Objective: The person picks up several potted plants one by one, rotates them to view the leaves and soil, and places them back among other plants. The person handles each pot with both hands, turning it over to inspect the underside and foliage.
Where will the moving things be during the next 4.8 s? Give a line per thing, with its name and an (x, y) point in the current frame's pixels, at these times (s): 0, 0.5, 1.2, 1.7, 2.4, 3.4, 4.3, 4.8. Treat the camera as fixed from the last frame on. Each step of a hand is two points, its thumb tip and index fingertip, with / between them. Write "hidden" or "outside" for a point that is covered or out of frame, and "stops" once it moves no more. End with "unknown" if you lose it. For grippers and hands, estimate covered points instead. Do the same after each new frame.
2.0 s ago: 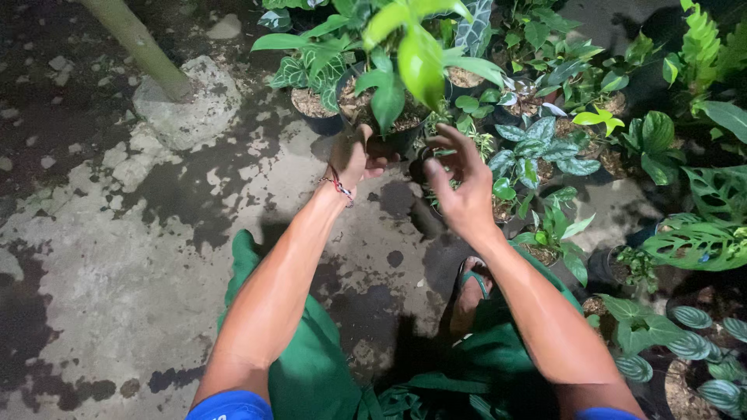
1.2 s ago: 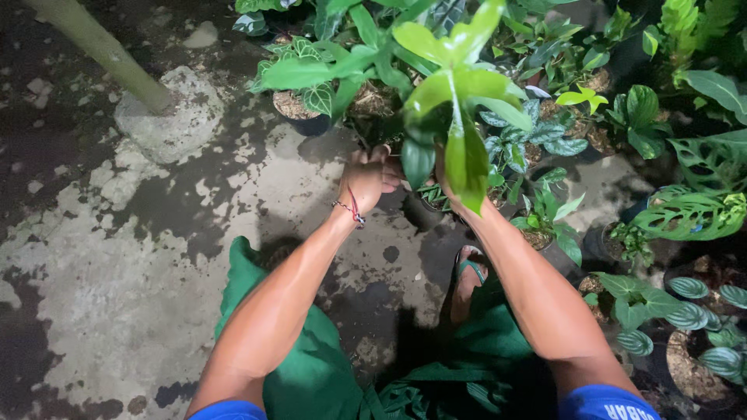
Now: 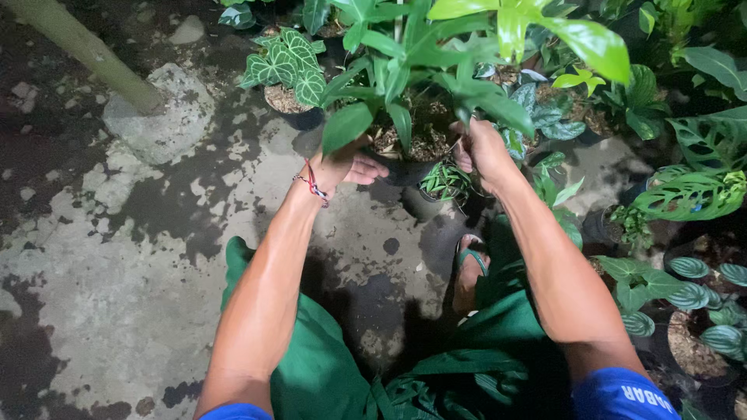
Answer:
black pot with a lobed-leaf philodendron: (412, 126) (404, 123) (408, 133) (412, 130) (418, 128) (432, 128) (425, 133) (423, 135)
left hand: (359, 139)/(370, 136) (365, 136)/(366, 129) (372, 135)/(358, 121) (359, 139)/(367, 136) (373, 141)/(385, 149) (377, 143)/(397, 149) (420, 165)/(401, 136) (395, 144)/(398, 142)
right hand: (464, 117)/(458, 140) (452, 118)/(460, 104) (440, 133)/(444, 120) (453, 118)/(464, 119) (461, 106)/(463, 107) (481, 104)/(485, 105) (481, 117)/(490, 102) (492, 106)/(493, 100)

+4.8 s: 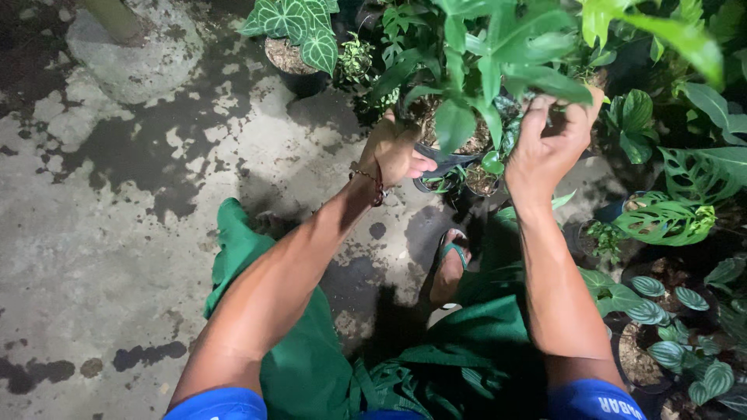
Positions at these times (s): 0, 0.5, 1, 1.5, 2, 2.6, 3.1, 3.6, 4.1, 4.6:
left hand: (419, 123)/(418, 122) (401, 111)/(404, 106) (404, 108)/(400, 102) (404, 114)/(404, 105) (406, 118)/(406, 108) (409, 118)/(409, 113) stops
right hand: (537, 102)/(540, 95) (482, 119)/(488, 110) (497, 111)/(495, 108) (504, 104)/(495, 104) (499, 108)/(494, 95) (486, 115)/(486, 101) (498, 106)/(491, 95) (493, 113)/(497, 109) (491, 113)/(490, 109) (488, 113)/(490, 111)

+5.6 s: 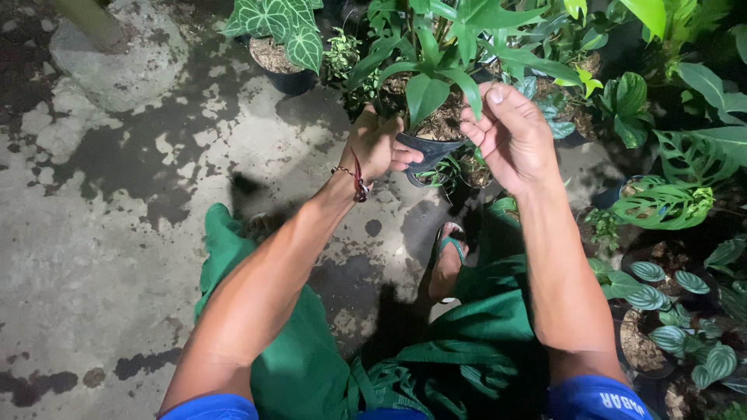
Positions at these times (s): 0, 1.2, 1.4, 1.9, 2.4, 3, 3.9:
right hand: (495, 93)/(482, 92) (478, 113)/(474, 99) (477, 112)/(473, 95) (483, 103)/(477, 96) (473, 110)/(472, 105) (488, 94)/(476, 92) (497, 91)/(478, 89)

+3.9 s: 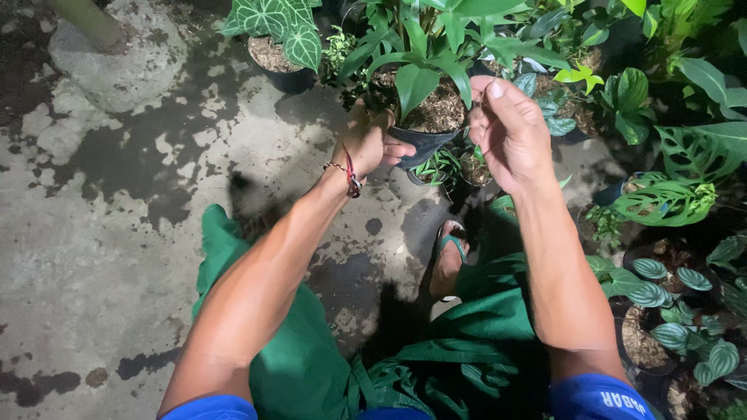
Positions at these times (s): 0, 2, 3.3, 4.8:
black pot with a lobed-leaf philodendron: (418, 105) hidden (415, 88) (396, 119)
right hand: (495, 87)/(476, 84) (418, 165)/(414, 166) (463, 114)/(456, 105) (475, 103)/(469, 127)

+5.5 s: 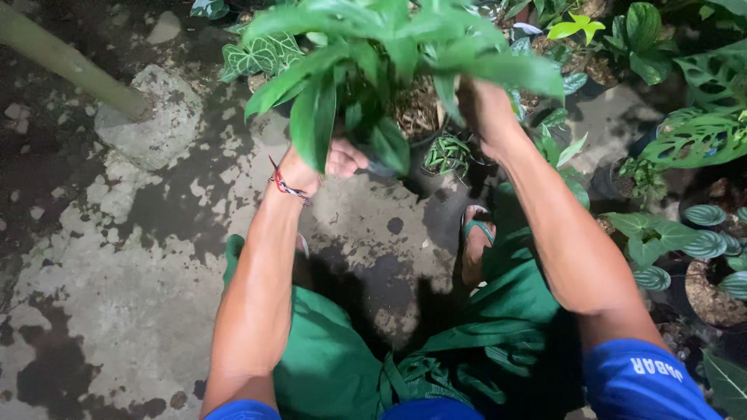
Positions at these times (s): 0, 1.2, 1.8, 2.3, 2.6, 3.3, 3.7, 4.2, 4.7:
black pot with a lobed-leaf philodendron: (391, 114) (388, 106) (391, 108) (386, 106) (385, 103) (410, 98) (413, 88) (393, 81) (395, 86)
left hand: (336, 131)/(348, 137) (351, 123)/(355, 122) (363, 133)/(352, 119) (357, 130)/(348, 117) (347, 127)/(352, 118) (341, 120)/(342, 104) (305, 96)/(296, 58) (309, 92)/(298, 48) (319, 89)/(304, 66)
right hand: (471, 76)/(456, 88) (412, 118)/(418, 99) (404, 108)/(414, 108) (408, 109)/(412, 100) (434, 98)/(433, 74) (447, 124)/(439, 113) (461, 105)/(451, 102) (442, 106)/(432, 114) (447, 129)/(443, 123)

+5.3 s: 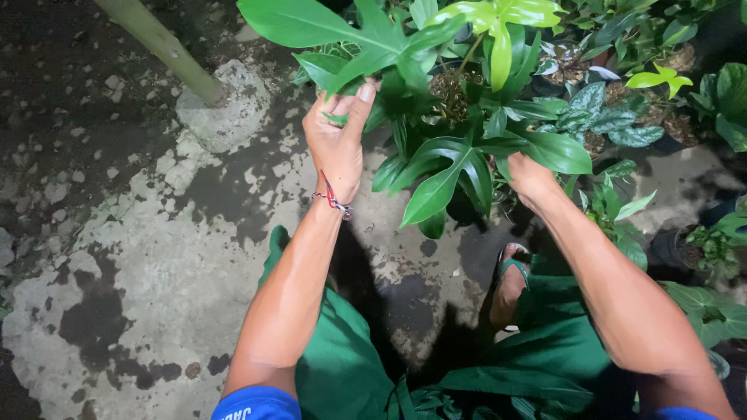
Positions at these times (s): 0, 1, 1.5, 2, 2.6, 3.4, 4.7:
left hand: (367, 91)/(366, 94) (365, 103)/(365, 82) (355, 92)/(364, 79) (346, 96)/(362, 82) (342, 87)/(353, 77) (345, 88)/(350, 80) (325, 101)/(348, 80)
right hand: (515, 173)/(508, 159) (500, 150)/(494, 152) (501, 140)/(496, 144) (501, 133)/(496, 140) (499, 132)/(493, 143) (499, 142)/(496, 150) (495, 135)/(492, 145)

